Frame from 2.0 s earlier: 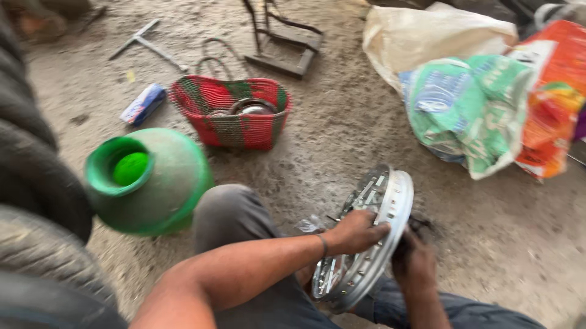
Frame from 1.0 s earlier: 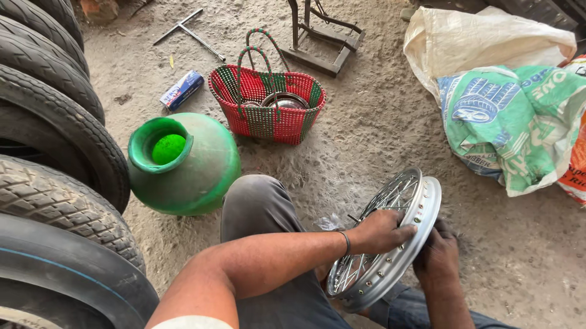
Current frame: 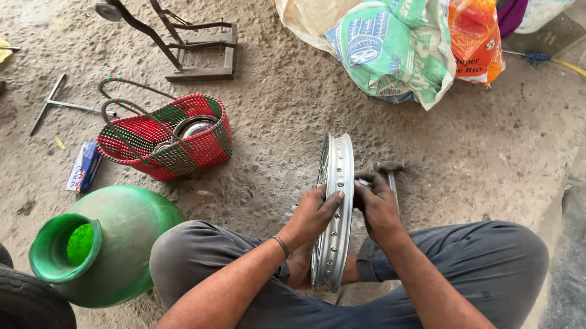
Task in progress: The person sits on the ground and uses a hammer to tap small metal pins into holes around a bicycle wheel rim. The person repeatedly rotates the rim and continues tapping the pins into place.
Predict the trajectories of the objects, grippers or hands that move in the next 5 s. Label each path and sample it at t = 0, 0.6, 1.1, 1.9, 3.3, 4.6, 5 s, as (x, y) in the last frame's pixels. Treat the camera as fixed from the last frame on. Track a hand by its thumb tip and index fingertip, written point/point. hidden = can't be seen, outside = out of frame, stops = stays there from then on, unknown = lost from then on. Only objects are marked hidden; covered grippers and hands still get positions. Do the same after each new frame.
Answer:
silver spoked wheel rim: (334, 212) (333, 211) (332, 212) (331, 200) (333, 205) (337, 199) (340, 201)
small steel spanner: (363, 183) (353, 220) (354, 179) (348, 220) (366, 188) (366, 191) (366, 163)
left hand: (341, 193)/(338, 199) (338, 193)/(329, 208) (337, 195)/(334, 201) (336, 192)/(332, 196) (334, 195)/(338, 199) (346, 181)/(348, 194) (351, 181)/(355, 187)
right hand: (359, 183)/(355, 179) (359, 215)/(361, 216) (351, 180)/(347, 174) (353, 223)/(351, 220) (357, 185)/(357, 185) (379, 190)/(379, 190) (363, 161)/(357, 158)

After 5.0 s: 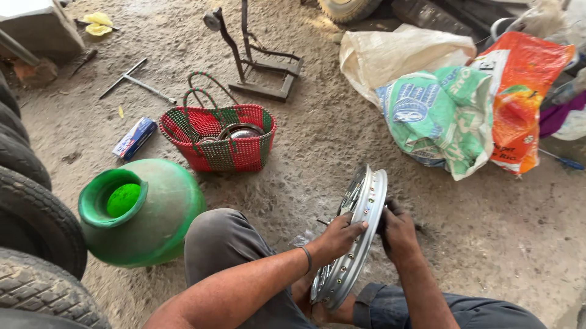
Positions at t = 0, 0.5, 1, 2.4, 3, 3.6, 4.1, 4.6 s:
small steel spanner: (385, 209) (395, 221) (398, 218) (386, 235) (372, 249) (396, 252) (373, 247) (358, 269)
left hand: (367, 222)/(369, 229) (368, 223)/(367, 223) (366, 226)/(358, 224) (359, 242)/(358, 235) (357, 240)/(353, 236) (346, 256)/(347, 246) stops
right hand: (383, 207)/(377, 203) (387, 218)/(387, 215) (389, 217)/(386, 215) (386, 232)/(385, 229) (372, 249)/(374, 253) (390, 251)/(385, 248) (374, 258)/(371, 253) (355, 276)/(352, 266)

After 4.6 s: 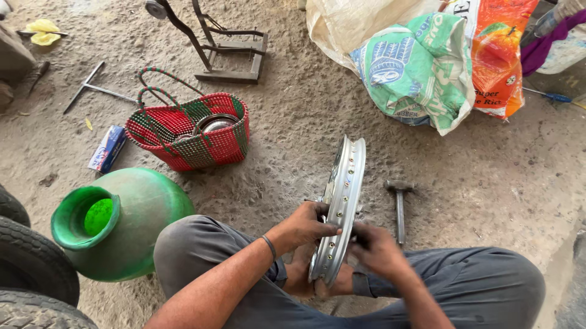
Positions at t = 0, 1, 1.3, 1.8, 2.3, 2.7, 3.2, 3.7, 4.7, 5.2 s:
small steel spanner: (353, 239) (351, 235) (353, 226) (357, 210) (345, 231) (353, 230) (363, 229) (373, 228) (370, 229) (368, 229)
right hand: (352, 247)/(347, 237) (353, 238)/(352, 233) (335, 244)/(330, 236) (350, 220)/(352, 210) (346, 237)/(346, 233) (333, 245)/(326, 235) (340, 243)/(339, 237) (360, 233)/(363, 229) (349, 238)/(346, 232) (366, 232)/(367, 226)

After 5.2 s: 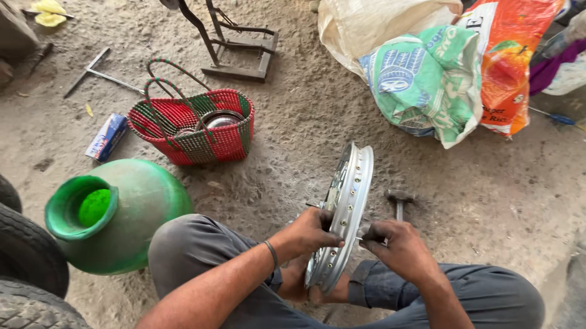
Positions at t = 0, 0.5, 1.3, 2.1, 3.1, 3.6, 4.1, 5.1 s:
silver spoked wheel rim: (341, 218) (342, 217) (342, 218) (344, 214) (326, 217) (332, 215) (334, 226) (331, 231)
small steel spanner: (368, 240) hidden hidden (366, 240) (360, 240) (351, 224) (359, 237) (357, 238)
left hand: (341, 244)/(343, 233) (347, 240)/(348, 229) (343, 241)/(342, 231) (347, 241)/(341, 230) (331, 205)/(331, 206) (336, 212)/(325, 222) (341, 230)/(327, 234) (339, 226)/(336, 229)
right hand: (366, 243)/(367, 237) (363, 240)/(363, 233) (349, 249)/(343, 239) (365, 241)/(376, 239) (368, 246)/(367, 250) (345, 224)/(344, 228) (356, 236)/(355, 239) (357, 233)/(360, 238)

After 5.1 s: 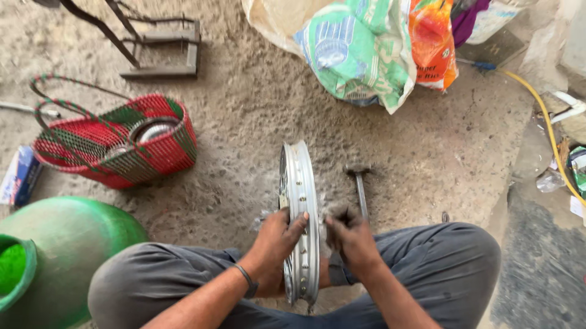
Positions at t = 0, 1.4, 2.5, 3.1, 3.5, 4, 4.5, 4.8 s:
silver spoked wheel rim: (299, 222) (297, 217) (310, 210) (307, 225) (308, 221) (301, 221) stops
small steel spanner: (326, 222) (318, 181) hidden (336, 211) (337, 246) (322, 202) (327, 225) (331, 239)
left hand: (306, 216)/(304, 219) (297, 199)/(302, 203) (317, 211)/(314, 220) (314, 223)/(313, 219) (317, 223)/(318, 221) (309, 228)/(312, 226) (307, 221)/(308, 224) (310, 219)/(309, 226)
right hand: (325, 217)/(329, 221) (314, 184)/(309, 180) (338, 214)/(336, 214) (326, 213)/(323, 212) (339, 244)/(339, 239) (316, 209)/(313, 202) (313, 202)/(307, 196) (331, 233)/(328, 233)

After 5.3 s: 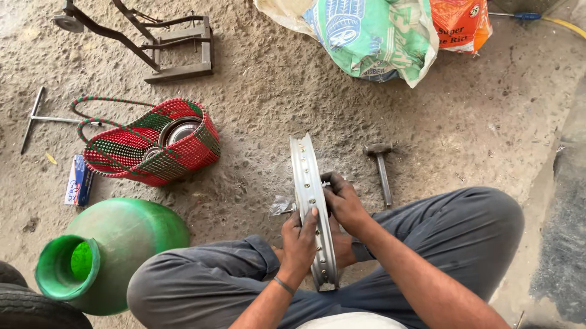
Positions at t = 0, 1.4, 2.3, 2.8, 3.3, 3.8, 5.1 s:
silver spoked wheel rim: (313, 212) (325, 211) (316, 175) (311, 157) (323, 209) (334, 201) (332, 202)
small steel spanner: (326, 185) hidden hidden hidden (350, 202) (361, 187) (363, 195)
left hand: (315, 210)/(320, 212) (330, 209)/(325, 209) unknown
right hand: (319, 188)/(316, 183) (344, 215)/(340, 218) (341, 176)/(341, 179) (345, 165)/(345, 171) (361, 200)/(359, 206) (364, 181)/(363, 187) (370, 200)/(373, 200)

